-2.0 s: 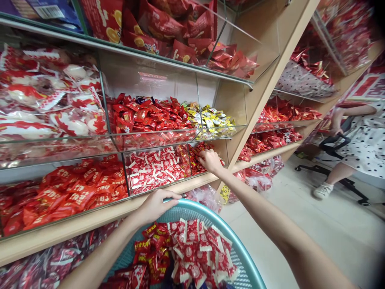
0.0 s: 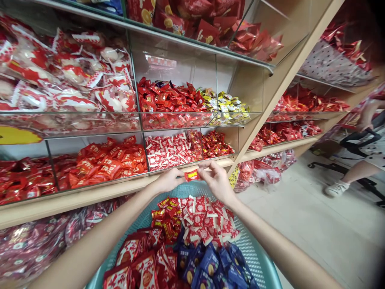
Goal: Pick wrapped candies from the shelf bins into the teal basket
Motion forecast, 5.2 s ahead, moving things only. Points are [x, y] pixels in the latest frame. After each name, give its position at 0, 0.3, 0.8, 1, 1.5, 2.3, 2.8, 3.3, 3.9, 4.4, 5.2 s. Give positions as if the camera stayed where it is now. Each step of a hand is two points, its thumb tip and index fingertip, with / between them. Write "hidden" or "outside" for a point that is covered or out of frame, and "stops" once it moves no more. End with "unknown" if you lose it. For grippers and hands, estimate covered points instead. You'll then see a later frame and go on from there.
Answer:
teal plastic basket: [185, 242] [184, 245] [186, 245] [187, 246] [186, 247] [186, 247] [186, 247] [187, 246] [189, 244] [190, 237] [190, 231]
right hand: [199, 171]/[199, 168] [183, 196]/[180, 196] [183, 208]/[176, 210] [184, 210]/[176, 210] [185, 212]/[175, 212] [180, 222]/[175, 224] [180, 205]/[176, 206] [176, 203]/[172, 201] [160, 219]/[159, 213] [181, 190]/[181, 190] [204, 152]/[206, 148]

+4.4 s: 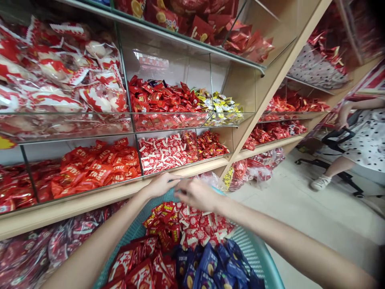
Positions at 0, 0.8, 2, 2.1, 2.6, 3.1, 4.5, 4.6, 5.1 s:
red and yellow wrapped candy: hidden hidden [196, 188] [195, 190] [191, 193] [190, 197] hidden hidden hidden
right hand: [178, 194]/[178, 194] [200, 153]/[201, 149] [199, 188]/[197, 179] [197, 195]/[194, 181] [192, 201]/[187, 193] [191, 208]/[187, 194] [183, 196]/[180, 198] [194, 168]/[192, 170] [202, 151]/[200, 150]

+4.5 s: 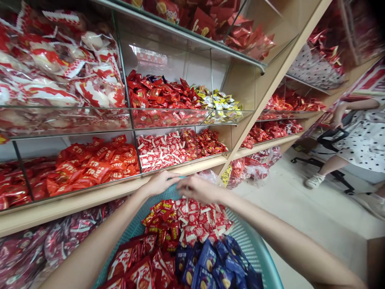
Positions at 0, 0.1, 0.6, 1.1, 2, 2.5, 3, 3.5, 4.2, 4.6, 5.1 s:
teal plastic basket: [188, 241] [188, 239] [190, 232] [189, 229] [188, 230] [190, 232] [190, 234] [190, 236] [188, 243] [188, 245] [186, 249]
red and yellow wrapped candy: hidden hidden hidden hidden hidden [204, 144] [201, 158] [191, 174] [176, 218] hidden hidden
right hand: [182, 193]/[179, 195] [193, 165]/[191, 168] [201, 149]/[199, 148] [202, 148]/[200, 146] [201, 148]/[199, 148] [209, 143]/[211, 144] [205, 153]/[204, 154] [191, 184]/[189, 176] [180, 223]/[175, 223] [173, 223]/[171, 222] [163, 204]/[163, 205]

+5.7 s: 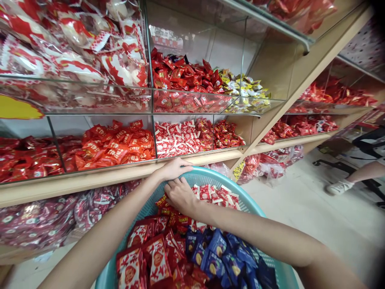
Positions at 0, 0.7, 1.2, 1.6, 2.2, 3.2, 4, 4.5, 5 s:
teal plastic basket: [196, 236] [196, 236] [197, 231] [197, 228] [197, 232] [197, 235] stops
right hand: [167, 194]/[168, 191] [172, 194]/[173, 194] [160, 208]/[156, 206] [158, 208]/[158, 208] [164, 206]/[163, 206] [163, 211]/[161, 210] [163, 199]/[161, 195] [179, 189]/[179, 194] [174, 182]/[174, 191]

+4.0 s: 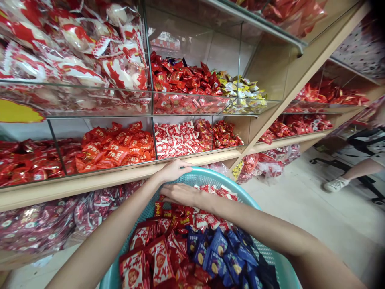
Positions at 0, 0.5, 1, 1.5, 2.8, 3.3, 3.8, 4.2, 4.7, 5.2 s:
teal plastic basket: [199, 237] [198, 237] [198, 236] [198, 228] [199, 200] [200, 201] [201, 203] [203, 204] [205, 205] [207, 205]
right hand: [164, 200]/[162, 196] [179, 189]/[180, 194] [174, 182]/[175, 191] [155, 207]/[161, 202] unknown

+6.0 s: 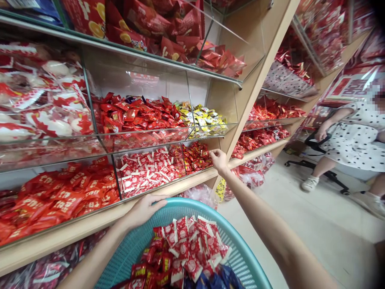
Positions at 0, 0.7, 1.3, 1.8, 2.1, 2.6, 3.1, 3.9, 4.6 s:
teal plastic basket: [183, 252] [183, 253] [184, 254] [182, 254] [181, 256] [179, 273] [175, 270] [185, 250] [183, 251]
red and yellow wrapped candy: hidden hidden hidden hidden [198, 160] [175, 189] hidden hidden hidden
right hand: [209, 152]/[209, 154] [205, 148]/[204, 148] [201, 162]/[203, 159] [203, 155]/[205, 154] [200, 161]/[203, 159] [178, 192]/[177, 184] [156, 254]/[148, 242] unknown

